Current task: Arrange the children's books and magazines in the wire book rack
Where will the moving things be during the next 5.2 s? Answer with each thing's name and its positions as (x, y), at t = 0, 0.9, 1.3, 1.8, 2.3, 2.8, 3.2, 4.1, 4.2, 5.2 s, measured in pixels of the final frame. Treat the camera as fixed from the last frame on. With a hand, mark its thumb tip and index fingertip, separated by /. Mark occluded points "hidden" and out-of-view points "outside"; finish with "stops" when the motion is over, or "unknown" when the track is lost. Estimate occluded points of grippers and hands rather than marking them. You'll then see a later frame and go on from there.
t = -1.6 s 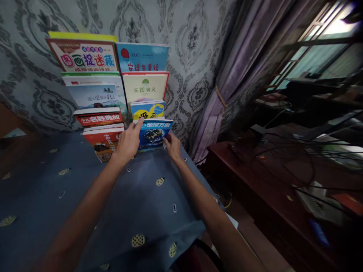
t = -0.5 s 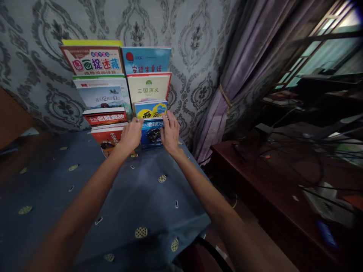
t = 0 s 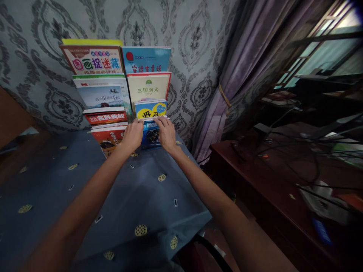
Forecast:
left hand: (138, 126)/(142, 122) (144, 142)/(138, 130) (145, 143)/(140, 130) (145, 143)/(138, 131) (144, 143)/(140, 130) (142, 147)/(138, 135) (142, 148)/(140, 138) (145, 141)/(139, 129) (144, 140)/(139, 128) (146, 138)/(137, 123)
right hand: (160, 129)/(152, 119) (165, 138)/(166, 128) (166, 139)/(165, 131) (165, 141)/(165, 134) (165, 141)/(165, 136) (165, 143)/(165, 135) (167, 144)/(166, 138) (157, 119)/(155, 117) (157, 119)/(154, 118) (154, 118)/(154, 118)

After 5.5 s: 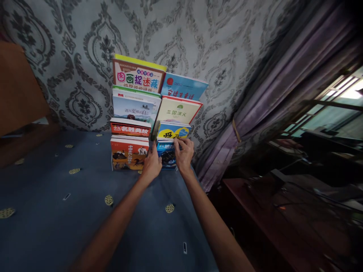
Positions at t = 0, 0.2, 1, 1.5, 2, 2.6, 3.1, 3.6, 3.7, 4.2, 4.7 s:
left hand: (159, 157)/(154, 140) (159, 157)/(154, 140) (163, 172)/(160, 154) (157, 169)/(154, 154) (150, 170)/(149, 155) (149, 170)/(152, 157) (149, 169)/(153, 158) (149, 170)/(153, 158) (149, 169)/(153, 158) (155, 163)/(153, 151) (154, 160)/(155, 154)
right hand: (175, 140)/(172, 140) (175, 140)/(172, 140) (172, 146)/(168, 141) (172, 146)/(170, 140) (175, 166)/(178, 162) (178, 165)/(176, 162) (180, 164)/(176, 161) (180, 165)/(176, 160) (180, 165)/(176, 161) (180, 163)/(178, 157) (185, 146)/(181, 143)

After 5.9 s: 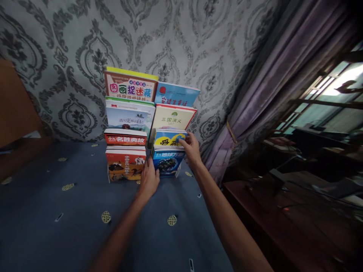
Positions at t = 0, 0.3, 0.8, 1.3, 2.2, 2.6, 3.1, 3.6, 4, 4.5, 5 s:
left hand: (156, 169)/(153, 157) (156, 170)/(152, 156) (159, 168)/(154, 151) (151, 174)/(151, 161) (152, 166)/(154, 153) (158, 150)/(160, 150) (158, 154)/(161, 154) (159, 156)/(158, 155) (158, 156)/(157, 157) (158, 155)/(158, 154) (158, 155)/(158, 154)
right hand: (179, 139)/(181, 132) (178, 138)/(179, 132) (182, 137)/(180, 132) (172, 150)/(169, 146) (177, 153)/(175, 145) (180, 160)/(184, 154) (189, 155)/(179, 158) (184, 155)/(176, 162) (176, 160)/(175, 164) stops

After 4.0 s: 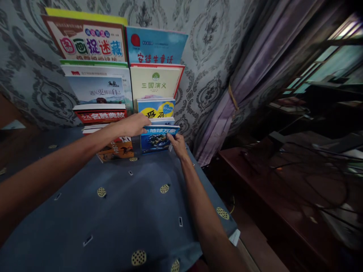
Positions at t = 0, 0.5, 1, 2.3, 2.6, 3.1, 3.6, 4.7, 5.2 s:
blue book with Earth cover: (158, 139) (158, 138) (158, 139) (154, 139) (155, 139) (155, 138) (159, 138) (162, 114) (162, 119)
left hand: (145, 131)/(144, 133) (145, 130)/(146, 130) (145, 130)/(146, 129) (145, 152)/(142, 139) (144, 152)/(144, 142) (144, 151)/(142, 140) (148, 128)/(152, 123) (155, 95)/(152, 100) (96, 81)/(100, 74)
right hand: (166, 133)/(166, 138) (167, 133)/(165, 138) (167, 133)/(166, 138) (155, 128)/(157, 126) (152, 129)/(157, 131) (151, 128)/(156, 131) (152, 119)/(150, 120) (173, 80)/(163, 103) (168, 113)/(167, 120)

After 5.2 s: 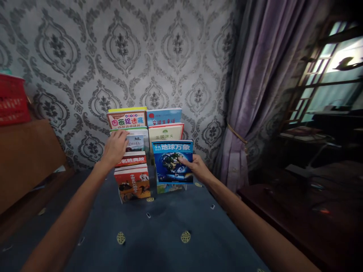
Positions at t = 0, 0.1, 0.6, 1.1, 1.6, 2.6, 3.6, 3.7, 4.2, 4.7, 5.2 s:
blue book with Earth cover: (173, 162) (172, 162) (167, 162) (166, 163) (176, 165) (180, 172) (191, 189) (193, 187) (178, 167) (169, 167) (171, 173)
left hand: (130, 139)/(132, 135) (128, 142)/(130, 135) (129, 141)/(130, 141) (129, 141)/(131, 140) (123, 144)/(127, 139) (126, 160)/(131, 153) (130, 145)/(132, 139) (129, 141)/(131, 135) (126, 142)/(129, 142) (132, 141)/(132, 140) (140, 144)/(143, 144)
right hand: (177, 158)/(177, 162) (176, 158)/(177, 162) (172, 160)/(175, 166) (172, 161)/(174, 167) (181, 162)/(181, 166) (185, 170)/(182, 173) (197, 187)/(192, 191) (198, 186)/(194, 190) (188, 174)/(182, 167) (178, 171)/(172, 167) (179, 174)/(176, 178)

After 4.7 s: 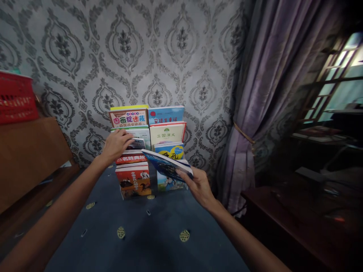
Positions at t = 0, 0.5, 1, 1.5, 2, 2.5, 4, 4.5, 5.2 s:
blue book with Earth cover: (168, 166) (171, 172) (174, 177) (186, 185) (188, 182) (182, 180) (130, 138) (127, 139) (133, 141)
left hand: (133, 139)/(133, 138) (140, 143)/(143, 142) (154, 139)/(159, 143) (160, 129)/(161, 133) (152, 129)/(153, 142) (138, 131)/(140, 142) (122, 148)/(121, 149) (123, 151)/(120, 154) (120, 154)/(119, 155)
right hand: (177, 170)/(172, 166) (178, 173)/(176, 177) (180, 176)/(178, 180) (192, 182)/(190, 186) (193, 179)/(191, 181) (186, 177)/(185, 179) (138, 135)/(142, 135) (141, 134)/(142, 134) (146, 136)/(151, 137)

